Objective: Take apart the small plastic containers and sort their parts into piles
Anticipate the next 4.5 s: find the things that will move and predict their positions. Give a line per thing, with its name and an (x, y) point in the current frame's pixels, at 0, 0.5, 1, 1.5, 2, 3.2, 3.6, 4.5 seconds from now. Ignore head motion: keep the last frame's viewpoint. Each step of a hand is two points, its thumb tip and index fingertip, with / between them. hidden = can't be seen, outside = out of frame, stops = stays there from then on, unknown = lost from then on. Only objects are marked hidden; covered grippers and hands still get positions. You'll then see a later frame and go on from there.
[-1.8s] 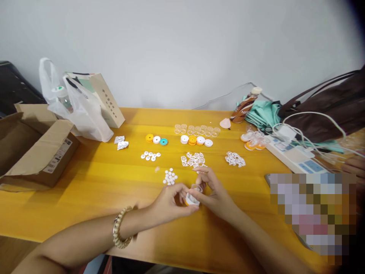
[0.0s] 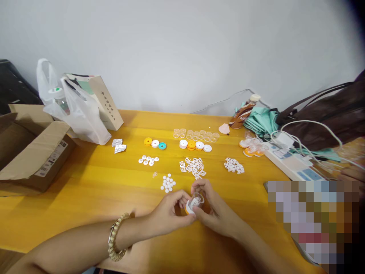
clear plastic cap: (198, 199) (199, 202) (197, 202) (192, 189) (189, 199) (166, 134) (170, 133) (171, 133)
large white plastic disc: (192, 207) (192, 208) (191, 206) (190, 195) (188, 204) (187, 197) (188, 193) (186, 213)
white perforated plastic insert: hidden hidden hidden hidden hidden (188, 193) (189, 190) (186, 210)
left hand: (196, 216)/(192, 208) (197, 218)/(195, 209) (196, 215)/(195, 207) (188, 206)/(186, 183) (188, 214)/(205, 192) (165, 133)/(168, 126) (169, 134)/(170, 126) (179, 214)/(190, 213)
right hand: (192, 207)/(194, 192) (194, 204)/(195, 199) (190, 208)/(194, 196) (188, 199)/(182, 193) (185, 213)/(183, 201) (183, 205)/(183, 194) (185, 200)/(184, 189) (179, 224)/(177, 214)

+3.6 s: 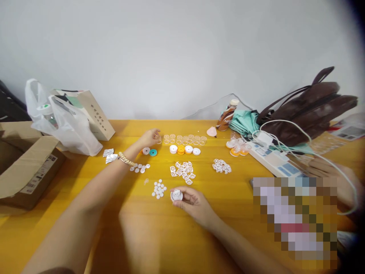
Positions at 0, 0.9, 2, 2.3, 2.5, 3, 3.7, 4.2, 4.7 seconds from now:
large white plastic disc: (176, 196) (173, 215) (179, 224) stops
white perforated plastic insert: (177, 193) (173, 213) (171, 172) (175, 176) (177, 176) (176, 177) (177, 182) (176, 182) (177, 186)
left hand: (159, 140)/(160, 132) (166, 216)/(176, 214) (175, 180)/(174, 169) (174, 180)/(177, 173) (175, 181)/(176, 175) (173, 182)/(178, 174) (174, 180)/(174, 180) (174, 179)/(175, 178) (173, 190)/(181, 183)
right hand: (173, 203)/(173, 193) (165, 227)/(165, 218) (173, 180)/(175, 171) (175, 180)/(176, 177) (178, 178)/(179, 177) (178, 183)/(178, 177) (178, 183)/(177, 182) (176, 183)/(176, 179) (176, 182)/(179, 185)

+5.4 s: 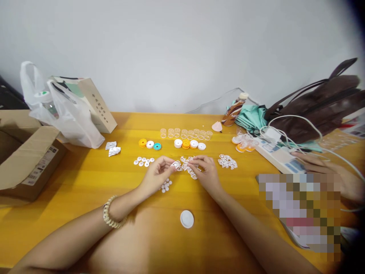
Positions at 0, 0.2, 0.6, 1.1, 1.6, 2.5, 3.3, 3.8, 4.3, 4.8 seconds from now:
white perforated plastic insert: (177, 164) (178, 166) (183, 174) (185, 175) (182, 173) (184, 178) (190, 164) hidden hidden hidden
white perforated plastic insert: (175, 164) (175, 165) (181, 174) (182, 175) (181, 173) (181, 178) (176, 164) (174, 164) (178, 169) hidden
left hand: (176, 166)/(175, 164) (176, 166)/(176, 163) (181, 173)/(179, 167) (183, 173)/(180, 175) (181, 171)/(180, 175) (178, 183)/(184, 175) (175, 166)/(180, 161) (175, 167)/(180, 161) (177, 170)/(179, 159) (184, 183)/(185, 167)
right hand: (189, 163)/(188, 162) (188, 164)/(188, 162) (186, 171)/(183, 173) (188, 171)/(187, 178) (184, 174)/(185, 171) (185, 174)/(187, 175) (193, 164)/(191, 163) unknown

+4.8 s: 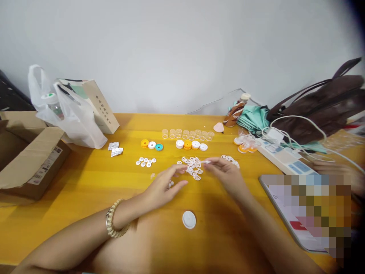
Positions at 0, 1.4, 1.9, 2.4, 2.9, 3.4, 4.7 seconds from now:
large white plastic disc: (189, 219) (190, 214) (193, 214) (200, 200) (207, 145) (205, 147) (205, 147)
orange plastic disc: hidden hidden (189, 217) (190, 211) (192, 210) (192, 211) (192, 205)
small white round piece: hidden hidden hidden (189, 211) (190, 210) (190, 210) (191, 203)
left hand: (186, 183)/(188, 168) (195, 230)/(193, 213) (196, 227)/(192, 210) (193, 219)/(191, 208) (193, 217)/(194, 208) (193, 217)/(195, 206) (190, 202)/(187, 206)
right hand: (205, 166)/(206, 164) (190, 224)/(195, 216) (192, 224)/(195, 213) (202, 206)/(200, 197) (206, 148)/(210, 140) (222, 151)/(237, 138) (188, 212)/(192, 205)

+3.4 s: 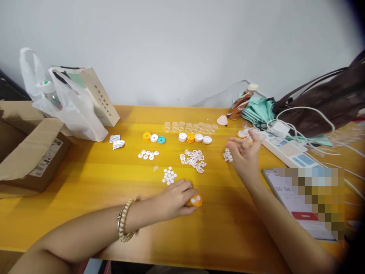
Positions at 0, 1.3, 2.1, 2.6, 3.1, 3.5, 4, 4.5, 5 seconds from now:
orange plastic disc: (196, 201) (196, 195) (194, 194) (195, 193) (199, 195) (200, 195) (195, 194) (194, 191) (198, 192)
small white round piece: (193, 200) (194, 193) (176, 175) hidden hidden hidden hidden hidden hidden
small white round piece: (198, 198) (197, 194) (197, 195) (197, 193) hidden hidden hidden (173, 173) hidden
left hand: (197, 206)/(199, 197) (194, 193)/(191, 196) (175, 175)/(175, 177) (185, 179)/(187, 180) (200, 196)/(196, 194) (201, 196)/(195, 194) (192, 185)/(191, 185) (173, 179)/(175, 177) (194, 192)/(193, 191)
right hand: (227, 142)/(243, 129) (191, 202)/(196, 195) (192, 202)/(193, 193) (192, 202)/(195, 190) (191, 201)/(201, 196) (192, 200)/(201, 197) (192, 200)/(198, 195) (192, 199)/(194, 191) (192, 199)/(195, 191)

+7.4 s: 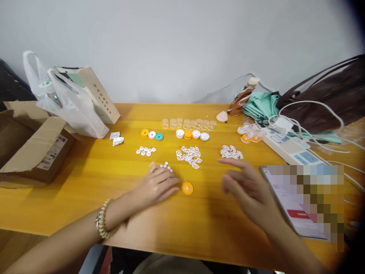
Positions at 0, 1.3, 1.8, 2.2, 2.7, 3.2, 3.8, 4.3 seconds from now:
orange plastic disc: (188, 188) (157, 151) (151, 133) stops
white button-shaped pin: (188, 188) (188, 188) (188, 188) (188, 188) (188, 192) (184, 191) (132, 141) (152, 154)
left hand: (174, 188)/(179, 181) (156, 154)/(156, 145) (152, 135)/(153, 130) (155, 138)/(155, 129) (184, 195)/(191, 193) (181, 193)/(183, 193) (134, 142)/(134, 143) (152, 154)/(153, 154)

